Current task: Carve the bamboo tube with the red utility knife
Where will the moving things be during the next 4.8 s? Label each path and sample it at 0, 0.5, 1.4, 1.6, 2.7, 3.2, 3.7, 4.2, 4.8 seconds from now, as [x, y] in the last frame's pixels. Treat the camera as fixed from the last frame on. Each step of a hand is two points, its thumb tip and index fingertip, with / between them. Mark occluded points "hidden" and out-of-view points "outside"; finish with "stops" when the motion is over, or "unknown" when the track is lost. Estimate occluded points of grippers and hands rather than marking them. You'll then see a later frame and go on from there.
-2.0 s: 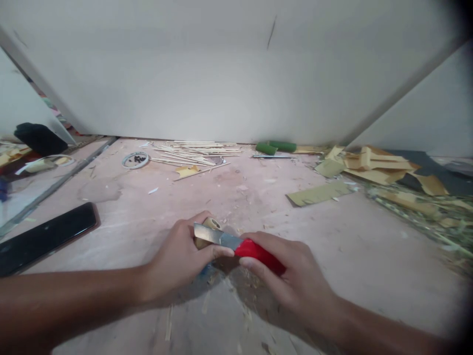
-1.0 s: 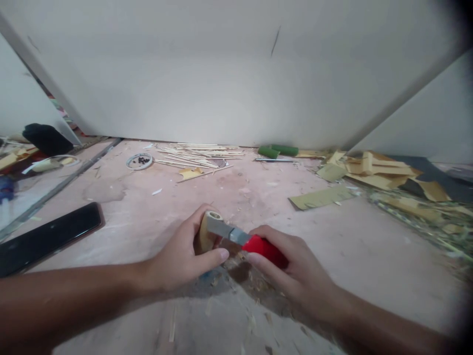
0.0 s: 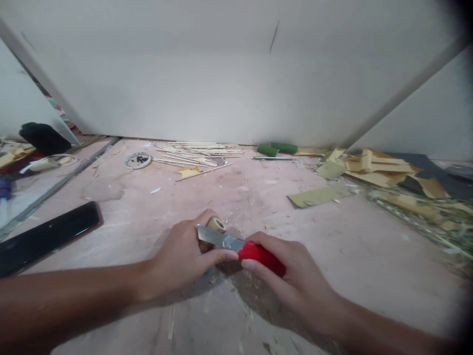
red utility knife: [246, 249] [246, 251] [254, 238] [245, 248] [242, 256] [241, 255] [242, 257] [242, 258] [241, 253]
left hand: [239, 253]/[219, 241] [238, 253]/[215, 244] [234, 251]/[225, 233] [236, 256]/[225, 227] [243, 269]/[227, 235] [240, 269]/[229, 222] [239, 271]/[226, 235] [242, 271]/[226, 236] [242, 265]/[223, 229]
right hand: [243, 256]/[242, 258] [242, 257]/[245, 262] [247, 246]/[247, 244] [242, 256]/[239, 255] [239, 267]/[236, 264] [237, 264]/[236, 263] [240, 268]/[236, 263] [240, 268]/[240, 269] [238, 262]/[242, 269]

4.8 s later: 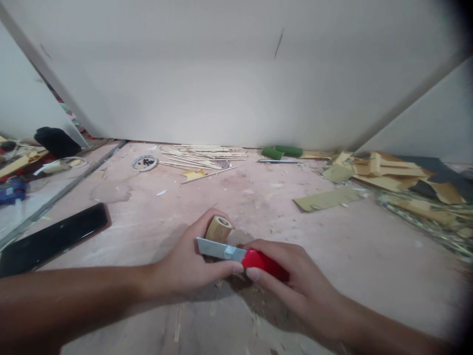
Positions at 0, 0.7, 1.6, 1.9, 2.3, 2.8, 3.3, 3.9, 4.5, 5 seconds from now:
red utility knife: [248, 257] [248, 262] [249, 257] [249, 255] [248, 260] [250, 259] [263, 230] [250, 254] stops
left hand: [249, 269]/[230, 232] [249, 271]/[234, 237] [250, 266]/[225, 244] [247, 262]/[229, 237] [247, 267]/[236, 236] [250, 267]/[223, 246] [239, 235]/[219, 241] [228, 247]/[226, 228] [245, 258]/[232, 241] [244, 256]/[222, 247]
right hand: [245, 266]/[248, 274] [247, 270]/[240, 265] [247, 266]/[244, 268] [245, 264]/[244, 269] [246, 267]/[245, 271] [247, 266]/[243, 268] [259, 239]/[258, 246] [247, 261]/[247, 263] [247, 262]/[246, 264] [249, 260]/[250, 265]

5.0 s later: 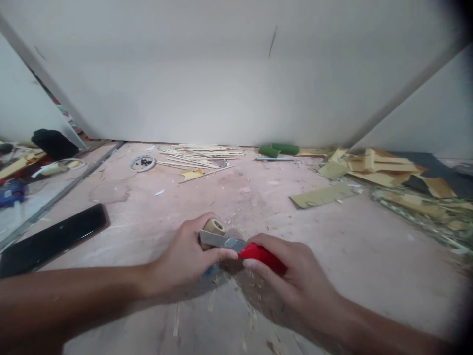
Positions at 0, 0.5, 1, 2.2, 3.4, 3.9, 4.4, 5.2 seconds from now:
red utility knife: [247, 250] [262, 226] [245, 250] [245, 254] [246, 250] [247, 248] [247, 248] [245, 256]
left hand: [241, 252]/[219, 244] [233, 232]/[213, 236] [241, 259]/[228, 226] [243, 263]/[237, 229] [243, 254]/[228, 233] [242, 246]/[222, 243] [240, 256]/[226, 231] [243, 264]/[221, 246]
right hand: [245, 256]/[247, 261] [258, 231]/[258, 238] [243, 257]/[243, 259] [243, 262]/[239, 263] [242, 256]/[242, 261] [245, 252]/[246, 259] [244, 255]/[244, 258] [242, 263]/[241, 262]

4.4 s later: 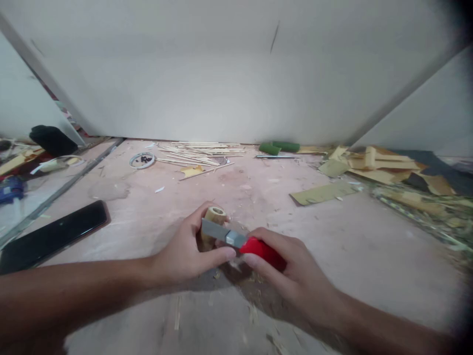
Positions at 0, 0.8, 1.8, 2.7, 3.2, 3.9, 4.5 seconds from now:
red utility knife: [248, 245] [246, 253] [246, 250] [248, 245] [259, 232] [246, 251] [272, 210]
left hand: [240, 252]/[226, 227] [244, 260]/[221, 242] [246, 257]/[231, 236] [245, 248]/[223, 239] [241, 248]/[225, 233] [246, 260]/[228, 241] [234, 223]/[215, 235]
right hand: [244, 252]/[244, 254] [243, 259]/[241, 258] [242, 257]/[240, 259] [243, 253]/[249, 261] [252, 237]/[254, 242] [241, 256]/[247, 266] [263, 219]/[265, 229]

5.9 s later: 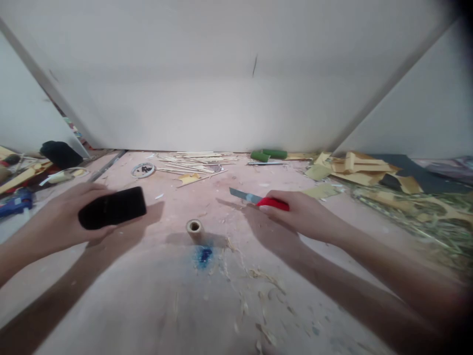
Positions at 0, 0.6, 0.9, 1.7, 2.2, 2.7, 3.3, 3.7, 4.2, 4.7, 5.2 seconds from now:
red utility knife: [262, 202] [283, 218] stops
black smartphone: [113, 208] [226, 182] [228, 185] [244, 210] [243, 213] [237, 211] [224, 206] [226, 205] [225, 218] stops
left hand: [112, 218]/[110, 199] [215, 200]/[239, 175] [206, 199]/[212, 172] [219, 212]/[232, 183] [216, 211]/[234, 183] [212, 207]/[230, 183] [206, 209]/[215, 188] [209, 209]/[221, 186] [207, 202]/[224, 188] [210, 209]/[230, 193] [212, 216]/[232, 193]
right hand: [264, 206]/[265, 211] [234, 193]/[227, 168] [240, 186]/[228, 172] [242, 189]/[229, 213] [241, 191]/[226, 219] [243, 187]/[222, 222] [239, 213]/[222, 197] [236, 204]/[222, 200] [226, 220]/[218, 211] [231, 226]/[218, 214] [231, 229]/[219, 218]

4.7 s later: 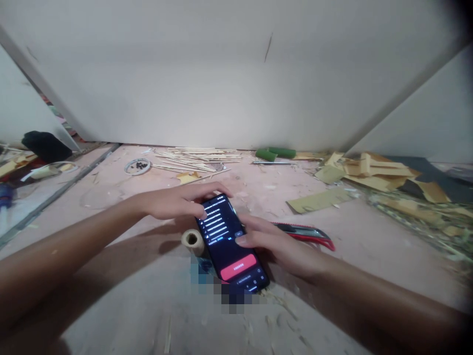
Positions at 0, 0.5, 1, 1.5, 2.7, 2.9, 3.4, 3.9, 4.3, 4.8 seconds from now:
black smartphone: [231, 245] [230, 245] [230, 245] [231, 244] [231, 245] [232, 245] [232, 245] [233, 243] [226, 209] [224, 201]
left hand: [210, 217]/[234, 198] [212, 225]/[236, 197] [213, 229]/[235, 199] [218, 227]/[234, 199] [210, 200]/[228, 198] [209, 199]/[225, 197] [210, 198]/[224, 197] [214, 193]/[225, 197] [204, 174]/[217, 175] [205, 161]/[208, 168]
right hand: [235, 240]/[219, 222] [235, 243]/[220, 226] [235, 241]/[221, 226] [236, 238]/[221, 222] [240, 242]/[217, 219] [238, 234]/[218, 216] [241, 211]/[216, 221] [239, 207]/[216, 212] [244, 203]/[234, 191] [248, 199]/[233, 183]

